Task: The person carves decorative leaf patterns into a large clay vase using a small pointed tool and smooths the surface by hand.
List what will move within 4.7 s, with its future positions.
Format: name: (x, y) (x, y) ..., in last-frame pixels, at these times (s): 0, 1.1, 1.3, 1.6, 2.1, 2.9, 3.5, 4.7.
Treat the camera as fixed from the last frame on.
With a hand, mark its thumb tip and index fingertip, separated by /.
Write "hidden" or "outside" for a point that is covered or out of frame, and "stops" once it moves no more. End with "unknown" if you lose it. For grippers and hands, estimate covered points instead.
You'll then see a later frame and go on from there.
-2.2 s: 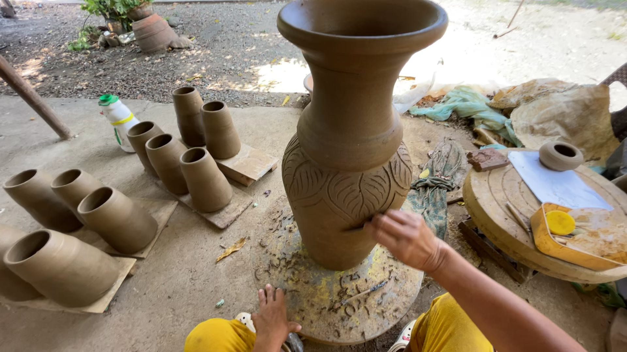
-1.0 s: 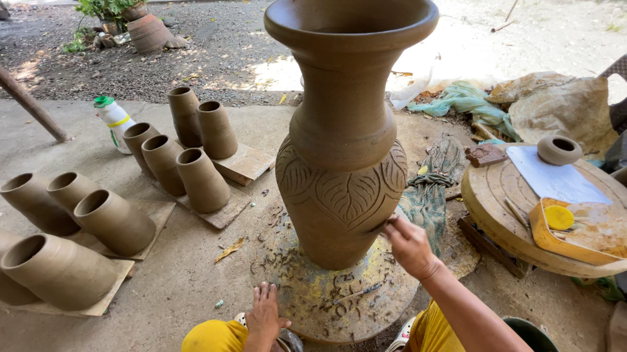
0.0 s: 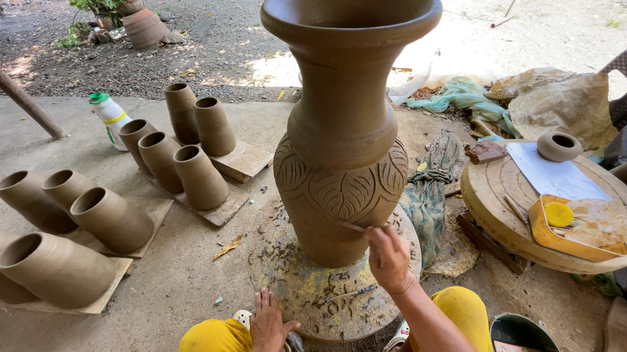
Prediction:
small pointed carving tool: (357, 228) (370, 207) (372, 212) (374, 225) (353, 242) (392, 204) (344, 243) (372, 222)
left hand: (300, 329)/(266, 292) (287, 312)/(263, 294) (289, 314)/(264, 294) (291, 318)/(263, 292) (311, 323)/(285, 289) (310, 334)/(289, 295) (299, 332)/(286, 292) (297, 329)/(267, 292)
right hand: (373, 231)/(368, 230) (390, 198)/(385, 195) (389, 204)/(385, 201) (391, 218)/(382, 219) (364, 250)/(358, 251) (399, 215)/(397, 217) (374, 242)/(366, 242) (381, 229)/(376, 233)

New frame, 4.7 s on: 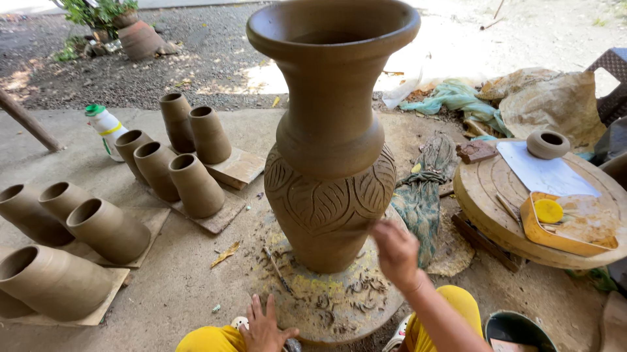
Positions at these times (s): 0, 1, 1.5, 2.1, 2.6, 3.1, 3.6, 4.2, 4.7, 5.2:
small pointed carving tool: (364, 226) (360, 225) (393, 199) (386, 226) (378, 226) (373, 234) (376, 231) (351, 247) (339, 240) (343, 230)
left hand: (297, 335)/(266, 299) (298, 322)/(273, 297) (301, 331)/(274, 299) (297, 331)/(270, 298) (297, 322)/(273, 298) (297, 322)/(273, 299) (297, 331)/(273, 299) (296, 327)/(272, 296) stops
right hand: (373, 233)/(369, 236) (384, 215)/(374, 214) (401, 203)/(400, 203) (395, 217)/(393, 218) (388, 223)/(386, 219) (386, 226)/(380, 224) (387, 227)/(383, 222) (368, 244)/(357, 240) (356, 250)/(354, 253) (357, 238)/(357, 235)

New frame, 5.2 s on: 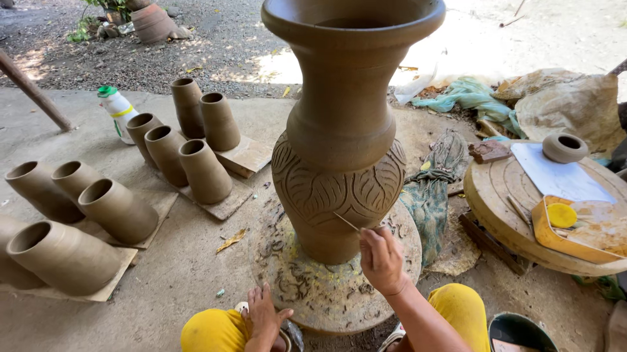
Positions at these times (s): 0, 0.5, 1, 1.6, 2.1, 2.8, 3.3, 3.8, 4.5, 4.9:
large clay vase with carved leaves: (341, 132) (341, 133) (339, 132) (336, 133) (332, 133) (332, 137) (331, 133) (332, 135) (328, 134) (325, 133)
small pointed carving tool: (349, 223) (331, 227) (330, 239) (335, 208) (390, 225) (350, 244) (353, 236) (363, 235) (361, 218) (362, 228)
left hand: (292, 314)/(264, 285) (289, 314)/(260, 284) (286, 314)/(259, 284) (279, 305)/(264, 286) (291, 312)/(265, 288) (294, 317)/(268, 282) (292, 314)/(262, 285) (298, 328)/(268, 289) (284, 311)/(261, 287) (289, 313)/(261, 287)
right hand: (363, 232)/(364, 229) (347, 244)/(343, 239) (355, 245)/(347, 243) (372, 207)/(356, 201) (394, 222)/(390, 224) (370, 239)/(364, 239) (371, 239)/(361, 234) (375, 239)/(371, 237) (386, 211)/(372, 209) (378, 225)/(366, 227)

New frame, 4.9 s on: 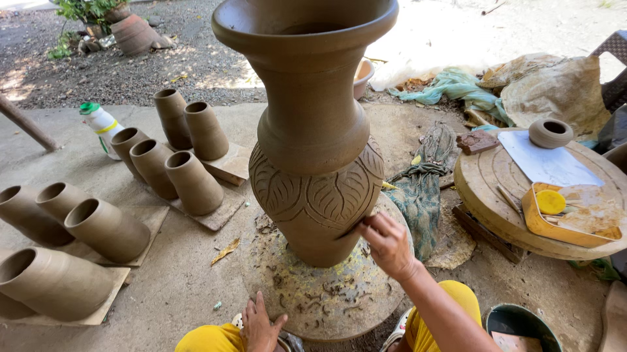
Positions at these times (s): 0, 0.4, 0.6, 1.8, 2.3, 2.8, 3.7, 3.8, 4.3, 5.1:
small pointed carving tool: (351, 231) (370, 215) (360, 226) (351, 232) (348, 231) (343, 228) (370, 229) (375, 222) (371, 221) hidden
left hand: (286, 318)/(257, 294) (285, 319)/(255, 290) (284, 319)/(254, 291) (285, 320)/(256, 293) (287, 321)/(256, 294) (284, 320)/(256, 294) (290, 309)/(259, 289) (295, 324)/(267, 293) (297, 306)/(253, 298) (333, 331)/(329, 319)
right hand: (367, 227)/(355, 229) (377, 218)/(378, 216) (370, 225)/(368, 223) (366, 230)/(363, 226) (367, 232)/(361, 225) (363, 233)/(356, 230) (373, 233)/(369, 232) (381, 228)/(381, 225) (385, 226)/(383, 223) (347, 323)/(347, 325)

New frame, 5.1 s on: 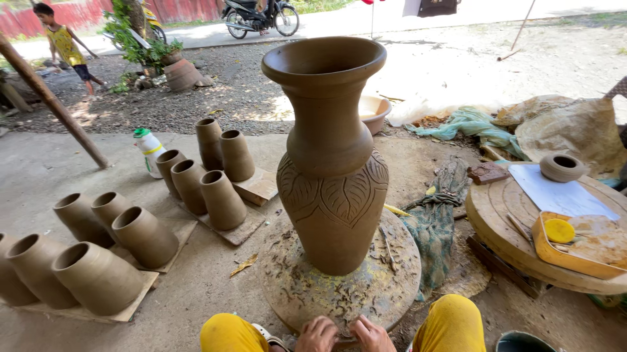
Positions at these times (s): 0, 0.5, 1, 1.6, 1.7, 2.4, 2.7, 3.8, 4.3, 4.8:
small pointed carving tool: hidden hidden (358, 235) (365, 215) (363, 219) (364, 226) (362, 235) (353, 251) (380, 238) (368, 233)
left hand: (338, 331)/(335, 321) (318, 339)/(303, 309) (325, 348)/(305, 313) (318, 343)/(302, 309) (318, 343)/(302, 309) (318, 343)/(302, 309) (317, 341)/(301, 309) (311, 342)/(293, 304) (301, 329)/(283, 300) (299, 328)/(287, 305)
right hand: (352, 324)/(352, 325) (373, 283)/(368, 283) (370, 230)/(366, 229) (380, 220)/(378, 219) (376, 221)/(373, 220) (373, 227)/(370, 226) (370, 235)/(367, 234) (365, 244)/(362, 245) (387, 234)/(382, 235) (380, 231)/(374, 231)

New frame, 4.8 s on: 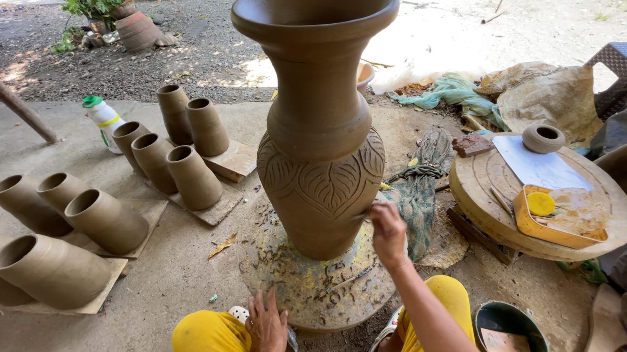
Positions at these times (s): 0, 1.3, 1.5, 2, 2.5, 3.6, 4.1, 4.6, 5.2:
small pointed carving tool: (360, 216) (346, 225) (344, 220) (340, 238) (370, 213) (367, 220) (367, 220) (377, 204) (369, 216)
left hand: (285, 312)/(271, 290) (306, 323)/(276, 293) (304, 323)/(278, 294) (292, 324)/(280, 295) (287, 318)/(273, 292) (305, 324)/(283, 298) (303, 318)/(286, 296) (305, 318)/(288, 304) (313, 330)/(304, 309)
right hand: (372, 213)/(366, 213) (364, 221)/(361, 217) (357, 223)/(353, 221) (351, 239)/(350, 239) (374, 215)/(376, 207) (371, 218)/(374, 213) (371, 219)/(372, 214) (378, 214)/(380, 203) (368, 220)/(370, 213)

